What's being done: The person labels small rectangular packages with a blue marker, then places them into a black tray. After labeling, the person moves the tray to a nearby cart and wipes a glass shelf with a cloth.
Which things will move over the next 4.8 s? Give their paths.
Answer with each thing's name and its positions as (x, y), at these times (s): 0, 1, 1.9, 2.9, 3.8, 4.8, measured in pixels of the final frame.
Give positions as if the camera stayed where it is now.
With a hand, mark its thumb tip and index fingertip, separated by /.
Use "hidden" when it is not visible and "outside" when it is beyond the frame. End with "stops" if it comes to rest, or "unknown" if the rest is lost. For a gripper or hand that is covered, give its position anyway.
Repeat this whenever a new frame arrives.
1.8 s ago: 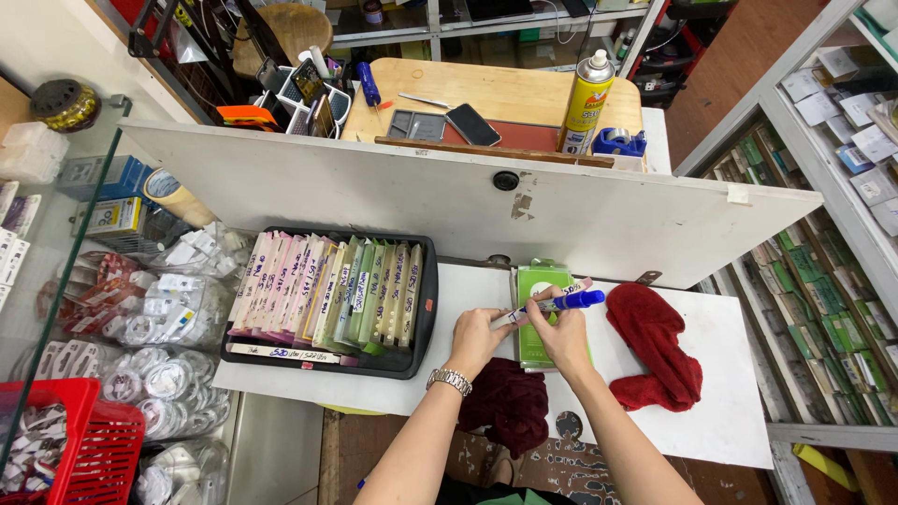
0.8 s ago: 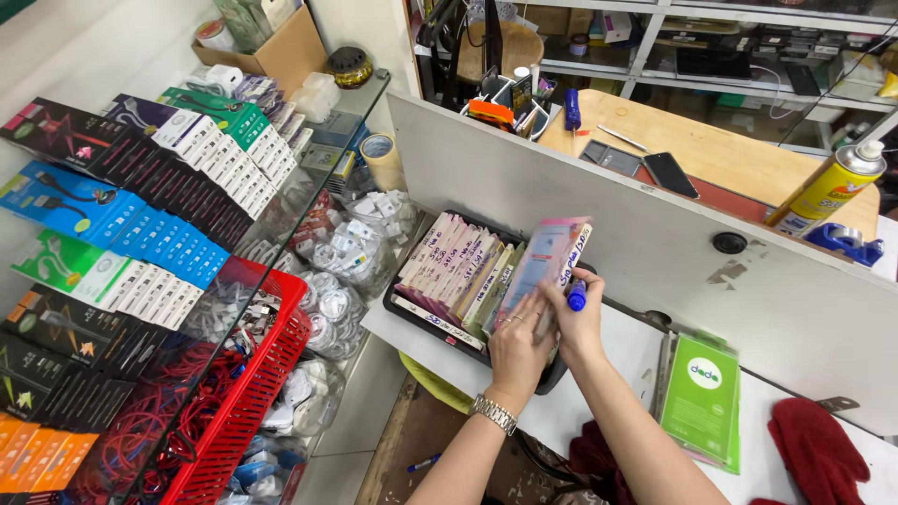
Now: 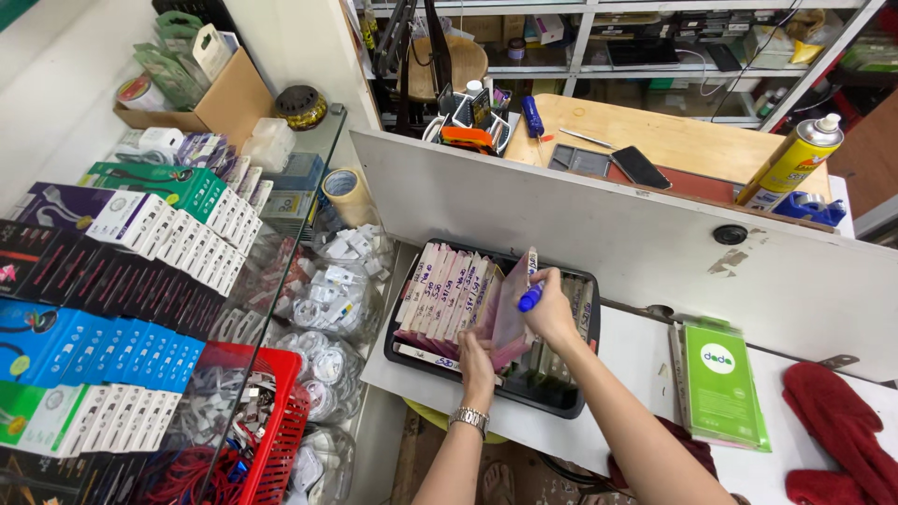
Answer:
blue marker: (532, 295) (545, 302) (730, 316) (764, 327) (762, 307) (852, 350)
flat pink package: (511, 309) (523, 328) (576, 296) stops
flat green dodo package: (718, 380) (718, 380) (737, 374) (674, 340) (689, 356) (755, 330)
left hand: (469, 334)/(481, 331) (503, 329)/(496, 327) (664, 304)/(654, 305) (644, 326)/(656, 334) (674, 335)/(681, 337) (710, 344)/(707, 328)
right hand: (523, 301)/(539, 278) (530, 291)/(541, 282) (711, 312)/(701, 311) (738, 322)/(732, 302) (737, 307)/(751, 282) (805, 331)/(799, 315)

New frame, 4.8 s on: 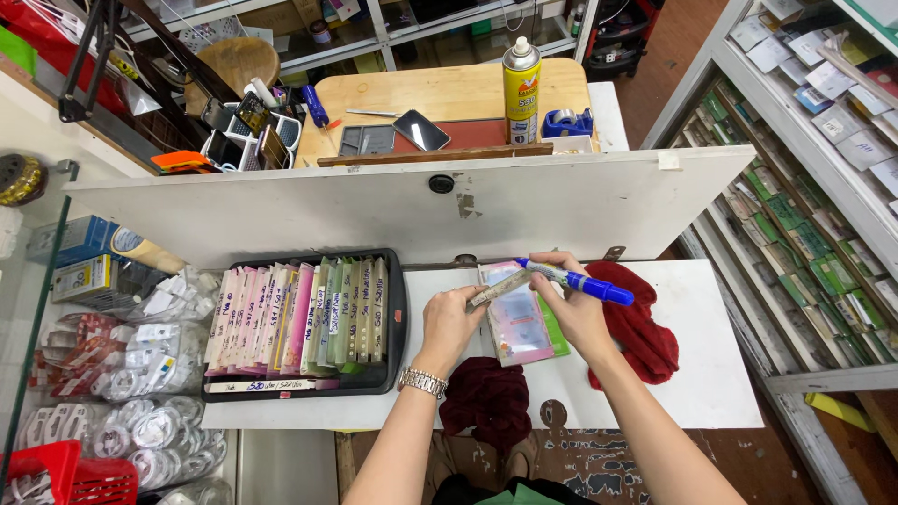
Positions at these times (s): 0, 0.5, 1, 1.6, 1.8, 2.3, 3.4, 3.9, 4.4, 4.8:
blue marker: (575, 281) (616, 266) (557, 288) (551, 288) (558, 285) (560, 284) (572, 275) (567, 277) (570, 275) (580, 272)
flat green dodo package: (508, 285) (510, 278) (519, 275) stops
right hand: (537, 276)/(534, 261) (568, 257)/(573, 251) (509, 288)/(521, 285) (508, 289)/(520, 287) (512, 285)/(523, 284) (514, 284)/(523, 281) (524, 276)/(533, 275) (522, 280)/(532, 278) (525, 277)/(535, 277) (528, 273)/(537, 272)

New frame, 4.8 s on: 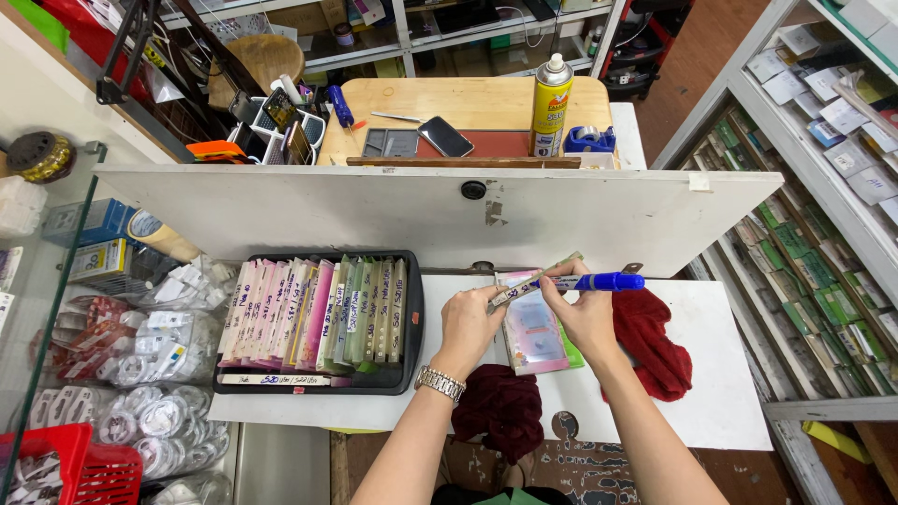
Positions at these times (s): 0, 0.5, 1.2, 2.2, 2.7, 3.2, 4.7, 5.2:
blue marker: (592, 282) (591, 284) (612, 276) (603, 275) (603, 275) (611, 273) (612, 270) (626, 273)
flat green dodo package: (535, 281) (535, 281) (532, 281) (537, 279) (538, 279) (539, 279) (539, 278) (500, 268)
left hand: (507, 306)/(506, 289) (508, 306)/(507, 289) (507, 304)/(504, 287) (507, 304)/(505, 286) (507, 305)/(507, 290) (509, 303)/(508, 286) (508, 305)/(507, 291) (472, 302)/(467, 288)
right hand: (541, 280)/(549, 280) (541, 281)/(550, 280) (563, 266)/(568, 260) (550, 271)/(559, 273) (553, 271)/(562, 274) (560, 267)/(569, 270) (564, 266)/(572, 269) (584, 248)/(587, 240)

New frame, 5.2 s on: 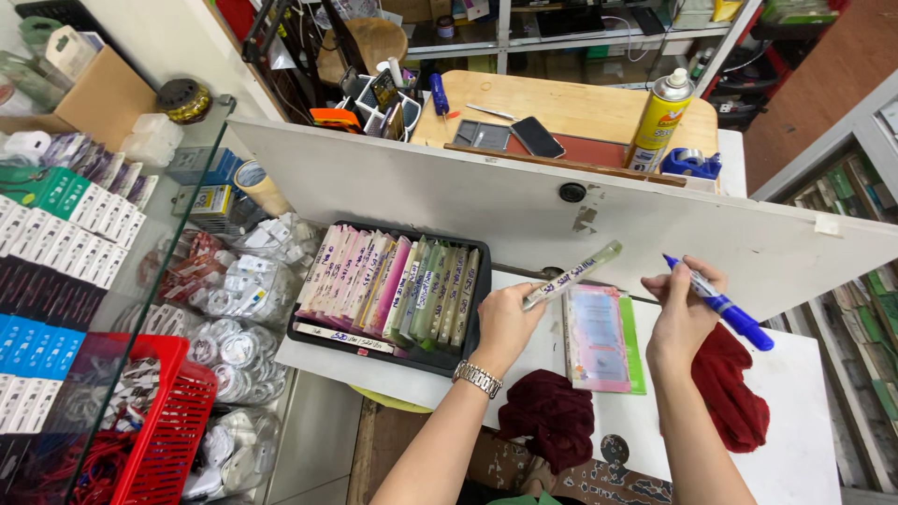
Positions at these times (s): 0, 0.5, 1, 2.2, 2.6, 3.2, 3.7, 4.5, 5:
blue marker: (717, 302) (538, 314) (475, 301) (438, 309) (602, 327) (663, 345) (677, 330) (638, 335) (640, 333)
flat green dodo package: (572, 275) (515, 294) (470, 304) (464, 298) stops
flat pink package with pale blue back: (598, 338) (598, 338) (598, 338) (598, 338) (598, 338) (605, 313) (611, 326) (618, 326) (620, 326)
left hand: (546, 301)/(542, 287) (504, 342)/(501, 318) (439, 330)/(417, 282) (428, 307)/(410, 274) (544, 321)/(541, 306) (591, 341)/(586, 331) stops
right hand: (673, 268)/(678, 261) (506, 308)/(523, 292) (458, 302)/(480, 290) (440, 299)/(445, 280) (598, 308)/(610, 299) (650, 332)/(659, 316) (629, 321)/(631, 321) (604, 331)/(611, 332) (608, 329)/(614, 331)

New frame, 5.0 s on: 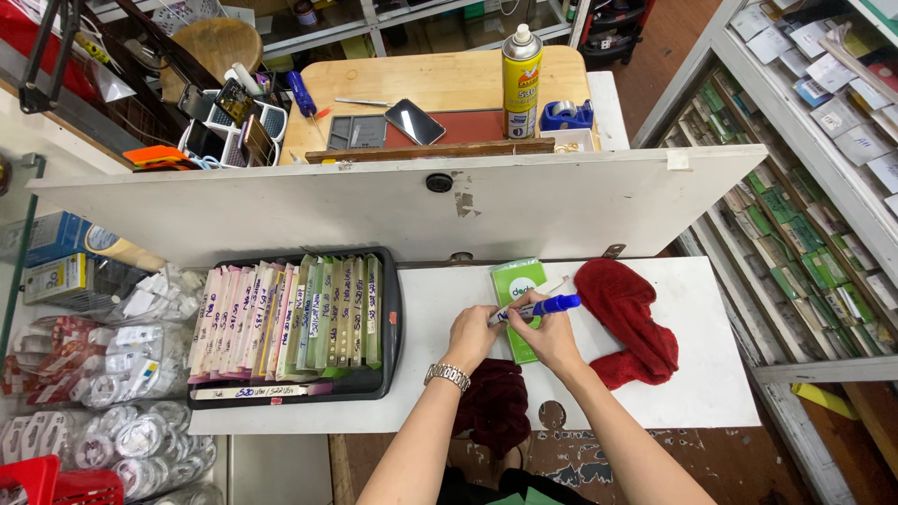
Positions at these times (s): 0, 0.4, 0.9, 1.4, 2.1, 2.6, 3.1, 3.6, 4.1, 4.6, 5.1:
blue marker: (540, 307) (544, 307) (547, 303) (557, 297) (579, 289) (556, 294) (560, 295) (561, 292) (569, 287) stops
right hand: (509, 312)/(516, 311) (512, 312)/(516, 311) (513, 309)/(519, 308) (520, 302)/(525, 300) (534, 286)/(539, 286) (523, 301)/(530, 298) (524, 298)/(531, 297) (525, 295)/(533, 295) stops

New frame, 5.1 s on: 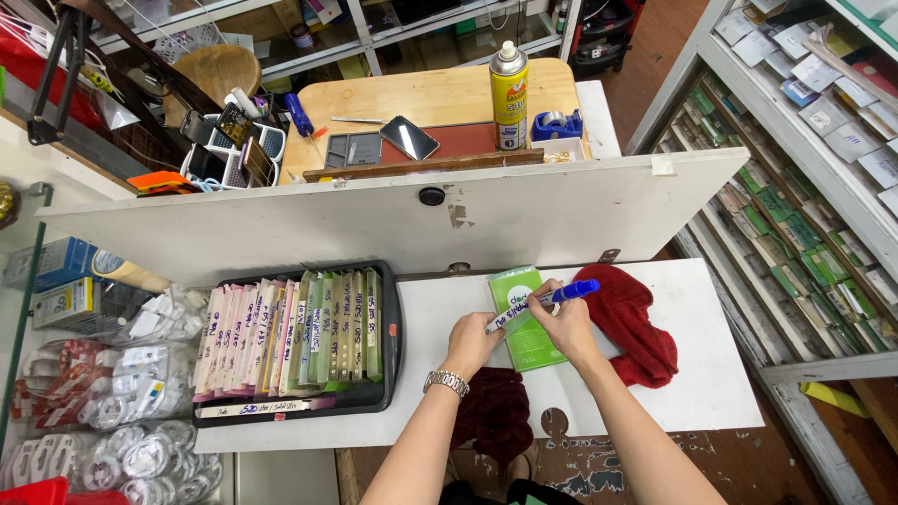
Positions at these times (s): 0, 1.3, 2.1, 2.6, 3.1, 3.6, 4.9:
blue marker: (564, 293) (514, 313) (392, 319) (383, 319) (344, 304) (293, 323) (540, 319)
flat pink package with pale blue back: (525, 307) (460, 284) (366, 304) (363, 309) (335, 325) (316, 335) (299, 343)
left hand: (503, 332)/(500, 324) (451, 316)/(447, 312) (309, 352)/(306, 348) (331, 367)/(310, 353) (328, 360)/(311, 349) (274, 391)/(284, 386) (493, 328)/(491, 324)
right hand: (528, 300)/(536, 299) (485, 307)/(484, 297) (360, 330)/(371, 310) (351, 328)/(362, 312) (313, 318)/(325, 313) (287, 330)/(299, 313) (529, 314)/(549, 301)

